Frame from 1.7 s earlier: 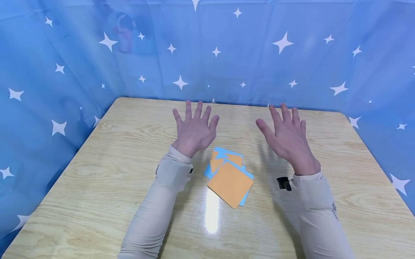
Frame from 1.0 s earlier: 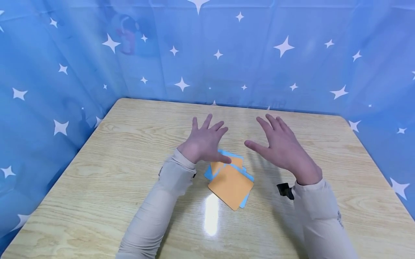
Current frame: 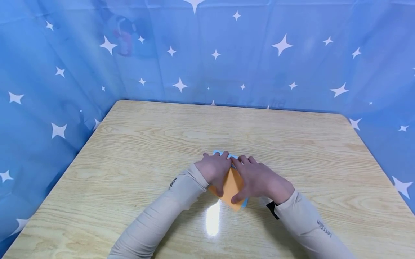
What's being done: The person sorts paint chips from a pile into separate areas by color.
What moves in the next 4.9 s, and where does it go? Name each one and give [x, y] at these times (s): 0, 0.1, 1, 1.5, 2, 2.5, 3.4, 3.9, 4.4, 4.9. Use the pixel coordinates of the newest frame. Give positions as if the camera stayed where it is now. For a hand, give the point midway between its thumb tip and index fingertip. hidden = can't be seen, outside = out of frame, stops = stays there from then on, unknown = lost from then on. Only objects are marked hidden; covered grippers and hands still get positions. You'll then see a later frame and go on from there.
orange paint chip: [230, 187] [230, 187] [233, 182] [234, 180] [237, 167] [234, 152] [225, 147] [209, 137] [181, 141] [179, 150]
left hand: [230, 180] [230, 180] [233, 181] [237, 176] [234, 168] [231, 154] [222, 149] [206, 142] [180, 144] [181, 155]
right hand: [236, 179] [237, 179] [238, 184] [241, 181] [247, 173] [247, 161] [238, 155] [220, 147] [193, 148] [190, 159]

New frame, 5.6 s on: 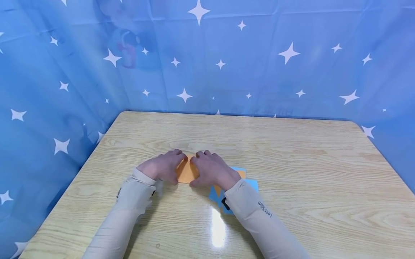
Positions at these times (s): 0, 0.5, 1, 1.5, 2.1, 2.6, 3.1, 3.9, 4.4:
orange paint chip: [185, 170] [199, 180] stops
blue paint chip: [230, 199] [230, 199] [230, 199] [230, 199] [230, 199] [230, 199] [252, 201] [251, 197] [255, 194]
left hand: [186, 171] [196, 165] [212, 158] [234, 160] [240, 181] [238, 190] [239, 192] [240, 193] [239, 189]
right hand: [196, 175] [198, 167] [215, 159] [245, 159] [253, 178] [246, 189] [246, 192] [246, 194] [248, 190]

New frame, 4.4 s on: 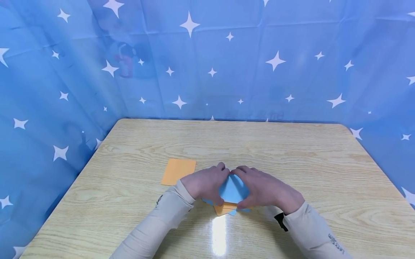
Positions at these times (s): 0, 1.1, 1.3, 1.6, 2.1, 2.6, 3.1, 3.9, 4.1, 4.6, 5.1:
blue paint chip: [233, 189] [232, 172] [235, 170] [245, 168] [276, 163] [288, 166] [288, 175] [286, 180] [286, 180] [276, 178] [276, 178]
left hand: [230, 190] [227, 177] [229, 175] [237, 173] [265, 169] [277, 174] [277, 183] [277, 188] [278, 187] [274, 182] [250, 174]
right hand: [239, 191] [243, 176] [245, 175] [252, 173] [279, 171] [292, 175] [291, 183] [287, 187] [286, 186] [276, 177] [257, 174]

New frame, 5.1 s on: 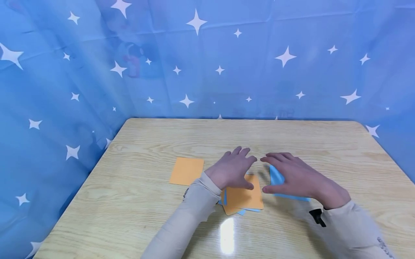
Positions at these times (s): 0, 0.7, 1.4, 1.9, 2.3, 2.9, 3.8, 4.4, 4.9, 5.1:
orange paint chip: [244, 194] [244, 194] [236, 189] [237, 188] [237, 187] [240, 183] [242, 170] [228, 166] [194, 163] [183, 164]
left hand: [260, 174] [236, 178] [236, 183] [238, 188] [237, 188] [239, 185] [239, 174] [227, 171] [198, 168] [188, 168]
right hand: [266, 174] [245, 182] [243, 189] [243, 190] [244, 189] [248, 186] [251, 178] [237, 174] [207, 169] [197, 169]

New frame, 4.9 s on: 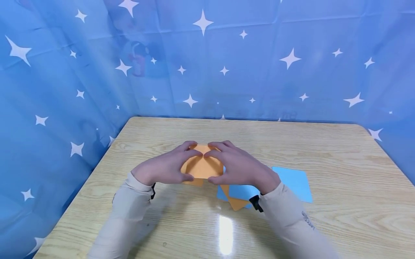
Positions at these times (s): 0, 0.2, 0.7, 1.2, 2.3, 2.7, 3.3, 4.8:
orange paint chip: [204, 162] [192, 163] [186, 168] [185, 173] [194, 176] stops
blue paint chip: [245, 191] [245, 191] [245, 191] [245, 191] [245, 191] [245, 191] [252, 186] [248, 170]
left hand: [202, 168] [192, 167] [185, 171] [185, 176] [207, 167] [230, 170] [247, 187] [241, 175]
right hand: [212, 169] [201, 169] [193, 171] [193, 178] [210, 171] [234, 173] [255, 191] [250, 179]

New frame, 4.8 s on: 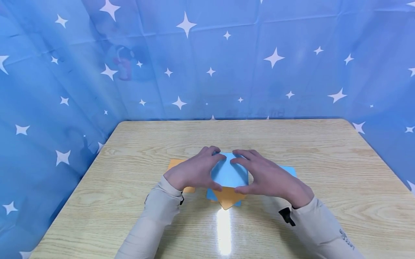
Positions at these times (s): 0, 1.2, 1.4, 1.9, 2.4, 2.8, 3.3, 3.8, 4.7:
blue paint chip: [230, 170] [273, 161] [277, 165] [280, 179] stops
orange paint chip: [227, 196] [227, 196] [227, 196] [227, 196] [227, 196] [227, 196] [227, 196] [218, 197] [221, 197]
left hand: [229, 174] [270, 167] [275, 171] [276, 185] [276, 186] [269, 178] [232, 180] [227, 193] [231, 193]
right hand: [238, 178] [278, 170] [282, 174] [282, 186] [280, 186] [270, 176] [247, 182] [232, 192] [231, 191]

